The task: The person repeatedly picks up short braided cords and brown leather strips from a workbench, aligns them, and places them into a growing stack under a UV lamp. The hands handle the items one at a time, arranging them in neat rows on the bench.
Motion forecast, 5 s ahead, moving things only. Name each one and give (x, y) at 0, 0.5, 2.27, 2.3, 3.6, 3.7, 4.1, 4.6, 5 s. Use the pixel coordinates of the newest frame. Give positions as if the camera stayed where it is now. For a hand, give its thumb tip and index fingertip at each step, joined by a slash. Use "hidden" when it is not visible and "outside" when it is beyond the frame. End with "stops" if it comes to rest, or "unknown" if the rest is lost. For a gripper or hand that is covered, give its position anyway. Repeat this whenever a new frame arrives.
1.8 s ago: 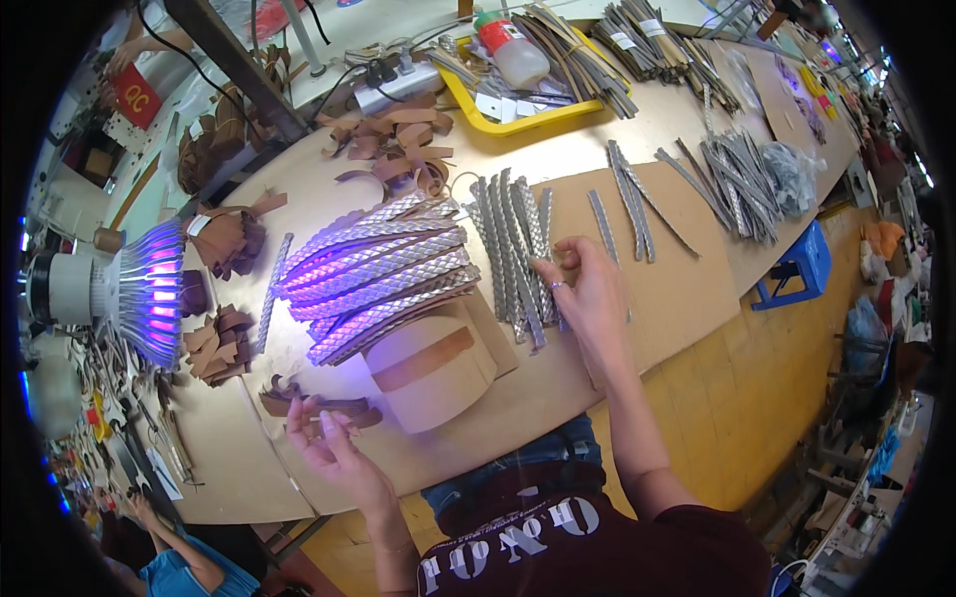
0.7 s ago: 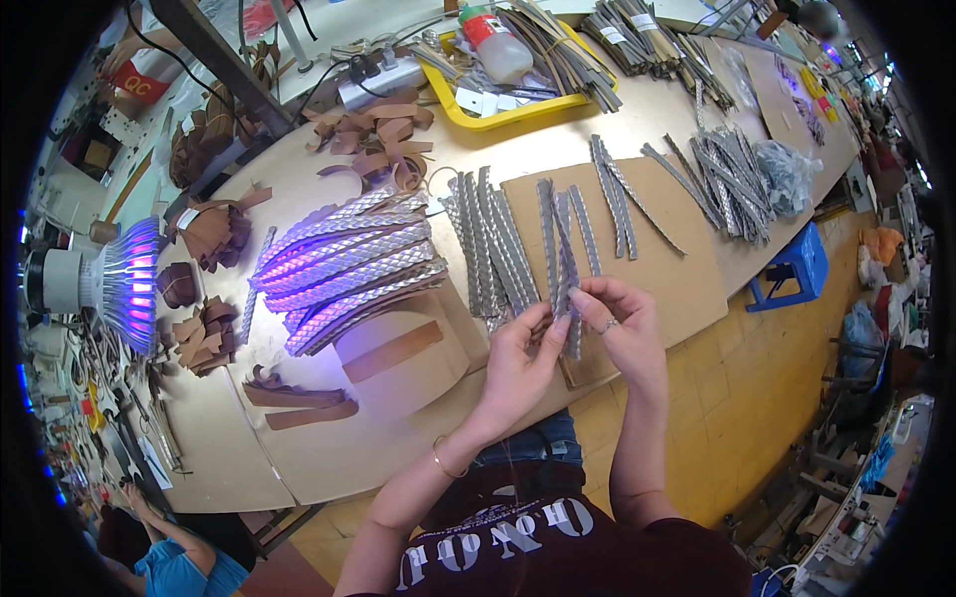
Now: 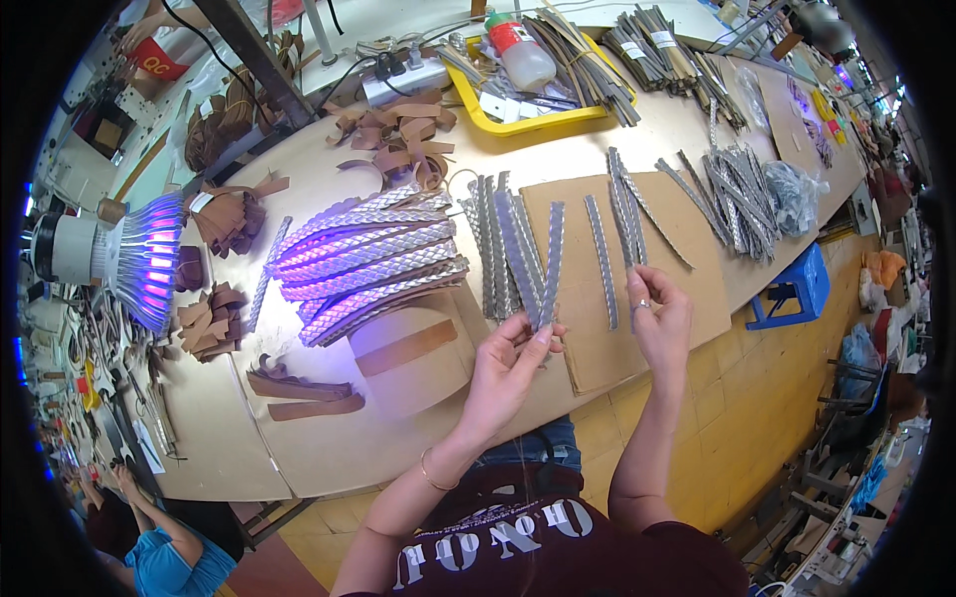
silver braided strip 1: (520, 266) (540, 303) (289, 346) (299, 343) (361, 380) (363, 381) (351, 359) (363, 380) (405, 417)
silver braided strip 2: (551, 269) (585, 300) (467, 377) (467, 377) hidden hidden hidden hidden hidden
silver braided strip 3: (630, 231) (553, 267) stops
left hand: (548, 330)/(558, 317) (529, 331)/(564, 328) (294, 366)/(313, 315) (305, 370)/(324, 316) (344, 411)/(367, 367) (348, 410)/(369, 370) (341, 374)/(355, 367) (357, 395)/(373, 388) (407, 426)/(409, 422)
right hand: (636, 274)/(639, 266) (581, 273)/(572, 267) (486, 490)/(483, 465) (480, 472)/(477, 449) (381, 376)/(367, 368) (380, 377)/(366, 370) (379, 338)/(374, 331) (399, 392)/(383, 383) (442, 426)/(444, 402)

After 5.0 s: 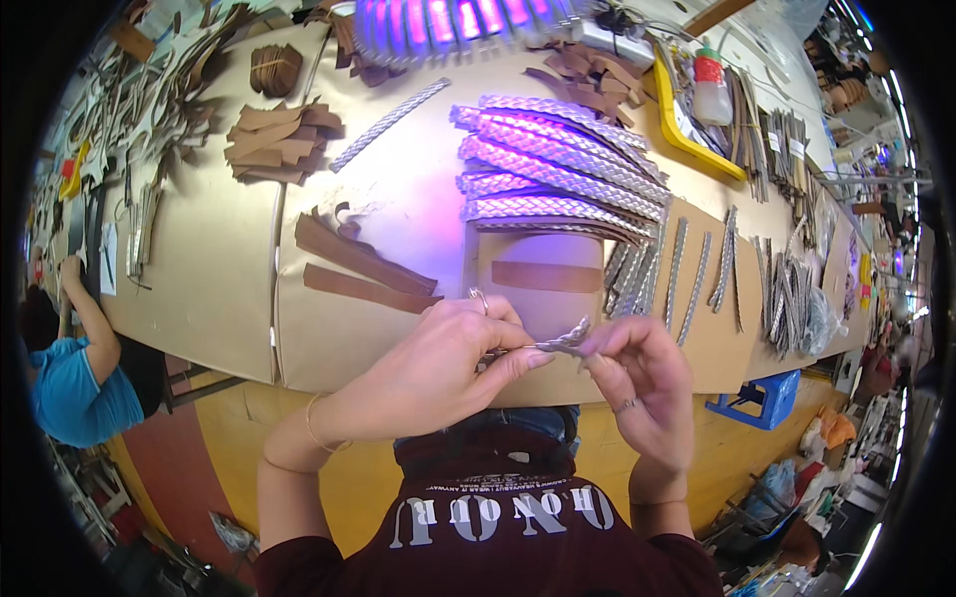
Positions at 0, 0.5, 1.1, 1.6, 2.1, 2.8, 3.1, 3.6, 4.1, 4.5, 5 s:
silver braided strip 1: (538, 346) (526, 328) (526, 331) (525, 332) (477, 337) (484, 336) (570, 352) (584, 315) (519, 153) (537, 186) (592, 267)
left hand: (538, 357)/(527, 353) (539, 339)/(510, 352) (532, 339)/(505, 357) (529, 340)/(502, 362) (519, 316)/(502, 362) (526, 317)/(526, 358) (551, 342)/(562, 400) (511, 309)/(539, 319) (459, 213)/(508, 221) (504, 202)/(526, 192) (514, 311)/(502, 263)
right hand: (585, 370)/(598, 347) (582, 321)/(607, 298) (579, 329)/(627, 326) (572, 336)/(625, 319) (559, 326)/(600, 305) (591, 322)/(615, 300) (643, 362)/(625, 337) (559, 236)/(564, 250) (596, 51)/(589, 55) (666, 81)/(674, 90) (604, 284)/(603, 256)

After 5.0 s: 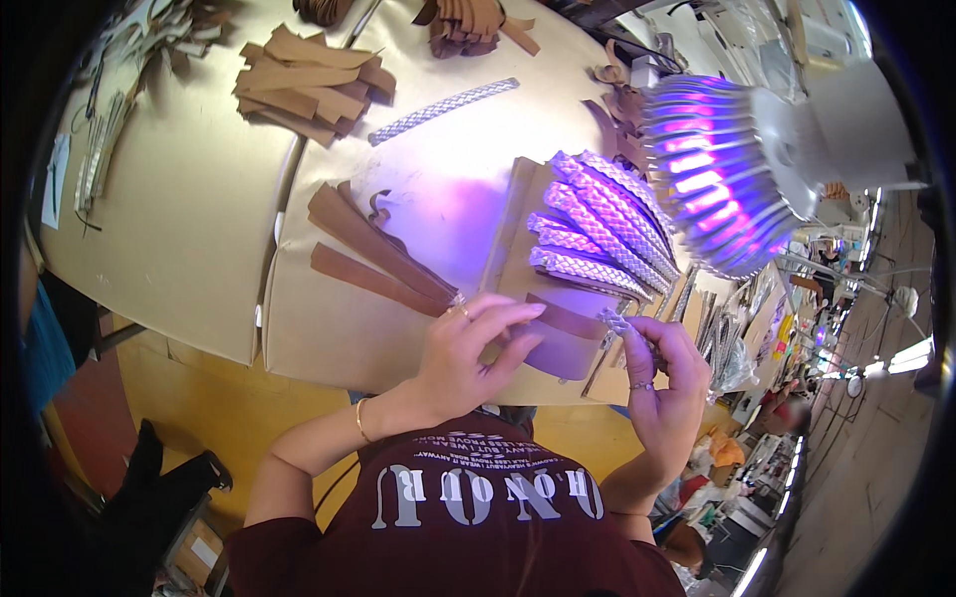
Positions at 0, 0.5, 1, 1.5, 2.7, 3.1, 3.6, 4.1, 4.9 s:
silver braided strip 1: (617, 324) (566, 321) (573, 321) (572, 321) (585, 331) (576, 323) (569, 324) (563, 320) (537, 319)
brown leather strip 1: (568, 318) hidden hidden hidden hidden hidden hidden hidden (548, 315)
left hand: (542, 342)/(545, 301) (533, 371)/(541, 321) (533, 369)/(545, 323) (535, 369)/(544, 322) (527, 361)/(542, 321) (526, 359)/(538, 319) (519, 363)/(528, 321) (502, 356)/(511, 317) (477, 350)/(483, 314)
right hand: (623, 340)/(628, 318) (573, 319)/(595, 304) (570, 316)/(598, 306) (573, 316)/(601, 310) (595, 337)/(620, 326) (595, 325)/(614, 332) (588, 328)/(611, 331) (600, 320)/(612, 324) (587, 305)/(575, 310)

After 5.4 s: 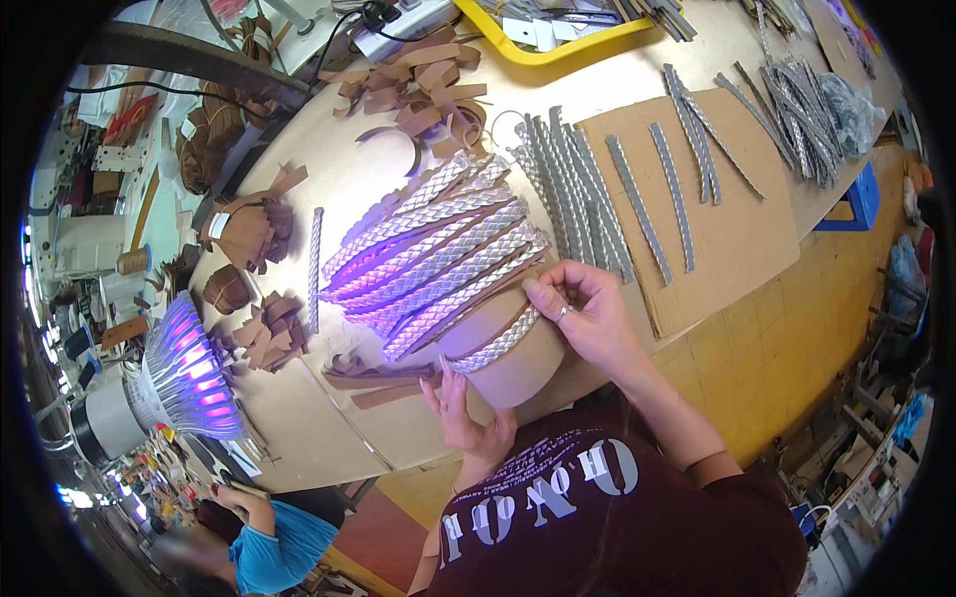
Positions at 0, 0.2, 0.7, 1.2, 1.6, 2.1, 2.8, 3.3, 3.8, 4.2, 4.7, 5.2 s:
silver braided strip 1: (502, 343) (501, 346) (499, 334) (513, 299) (454, 324) hidden hidden hidden hidden hidden hidden hidden
silver braided strip 2: (606, 304) (606, 304) (606, 304) (606, 304) (606, 304) (606, 304) (619, 280) (642, 305) (605, 379) (562, 414) (340, 467) (267, 433)
brown leather strip 1: (499, 337) (497, 340) (496, 330) (516, 306) (461, 332) hidden hidden hidden hidden hidden hidden hidden
left hand: (496, 388)/(457, 374) (497, 390)/(459, 376) (506, 383)/(467, 365) (525, 366)/(472, 345) (510, 406)/(414, 399) (496, 305)/(385, 240) (369, 404)/(346, 390) (542, 416)/(539, 389) (599, 375)/(627, 346) (566, 413)/(555, 368) (357, 427)/(391, 397) (314, 407)/(338, 381)
right hand: (525, 287)/(530, 298) (524, 289)/(530, 299) (530, 283)/(538, 290) (588, 277)/(572, 246) (547, 277)/(554, 241) (597, 172)/(612, 157) (612, 218)/(617, 225) (638, 217)/(644, 226) (612, 302)/(622, 300) (621, 370)/(604, 325) (399, 245)/(379, 210) (355, 257)/(341, 243)

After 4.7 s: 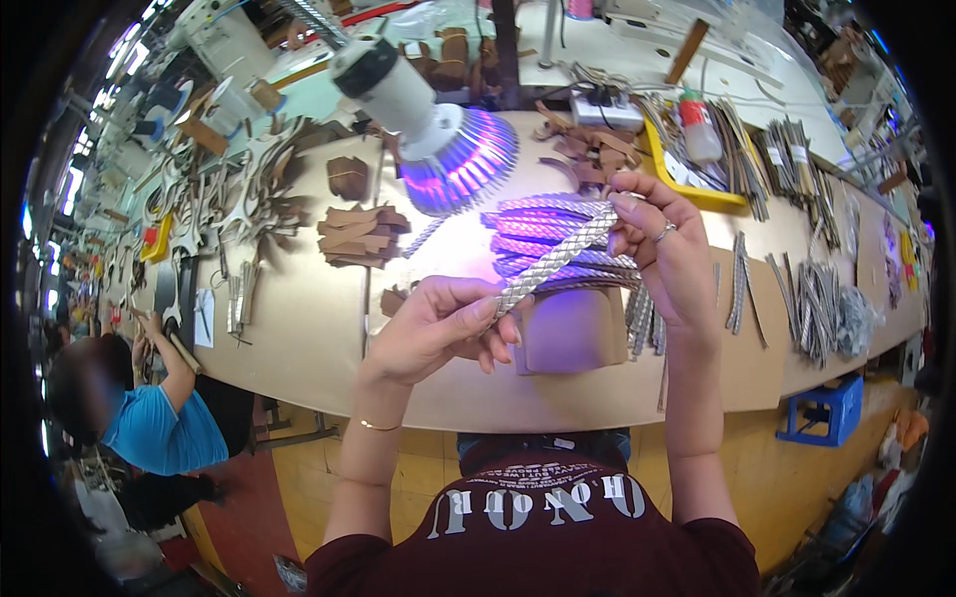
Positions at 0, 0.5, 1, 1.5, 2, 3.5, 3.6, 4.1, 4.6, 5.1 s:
silver braided strip 2: (556, 261) (498, 218) (567, 266) (527, 381) (454, 374) (432, 360) (453, 370) (657, 297) (566, 330) (542, 328)
brown leather strip 2: (427, 344) (427, 344) (427, 344) (427, 344) (437, 340) (442, 410) (453, 417) (585, 331) (555, 333) (565, 344)
left hand: (489, 296)/(515, 299) (470, 259)/(507, 254) (524, 309)/(545, 292) (547, 385)/(559, 369) (405, 342)/(396, 334) (411, 427)/(392, 397) (430, 416)/(412, 384) (545, 335)/(527, 309) (534, 339)/(529, 312) (543, 339)/(542, 310)
right hand: (621, 201)/(611, 185) (570, 199)/(553, 190) (591, 207)/(583, 186) (578, 381)/(583, 356) (477, 384)/(480, 383) (453, 370)/(440, 378) (481, 379)/(462, 387) (639, 324)/(655, 318) (597, 339)/(611, 346) (583, 330)/(598, 344)

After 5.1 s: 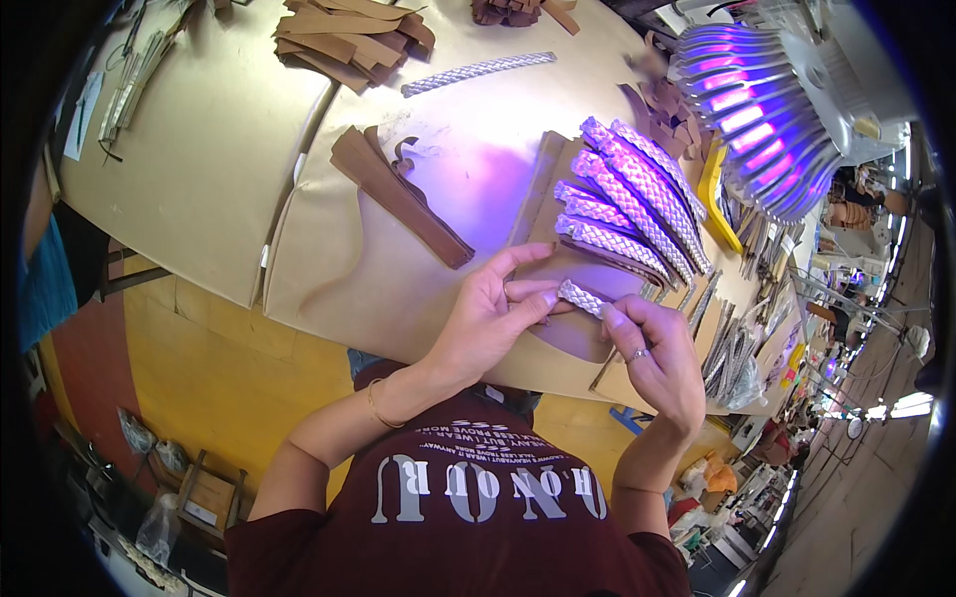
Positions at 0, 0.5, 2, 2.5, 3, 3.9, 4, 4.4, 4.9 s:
silver braided strip 2: (589, 303) (581, 301) (581, 302) (607, 315) (598, 314) (570, 305) (572, 304) (581, 307) (608, 323)
brown leather strip 2: (559, 303) (558, 304) (550, 287) (616, 305) (621, 309) (602, 324) (603, 323) (617, 313) hidden
left hand: (551, 295)/(550, 250) (552, 298)/(550, 251) (535, 297)/(537, 258) (559, 353)/(573, 310) (559, 353)/(562, 306) (541, 366)/(556, 319) (545, 368)/(561, 317) (552, 367)/(566, 315) (561, 364)/(573, 309)
right hand: (608, 313)/(609, 331) (602, 313)/(609, 328) (587, 305)/(600, 316) (623, 319)/(644, 330) (621, 323)/(634, 330) (598, 308)/(586, 326) (603, 307)/(591, 327) (617, 309)/(611, 325) (652, 348)/(677, 319)

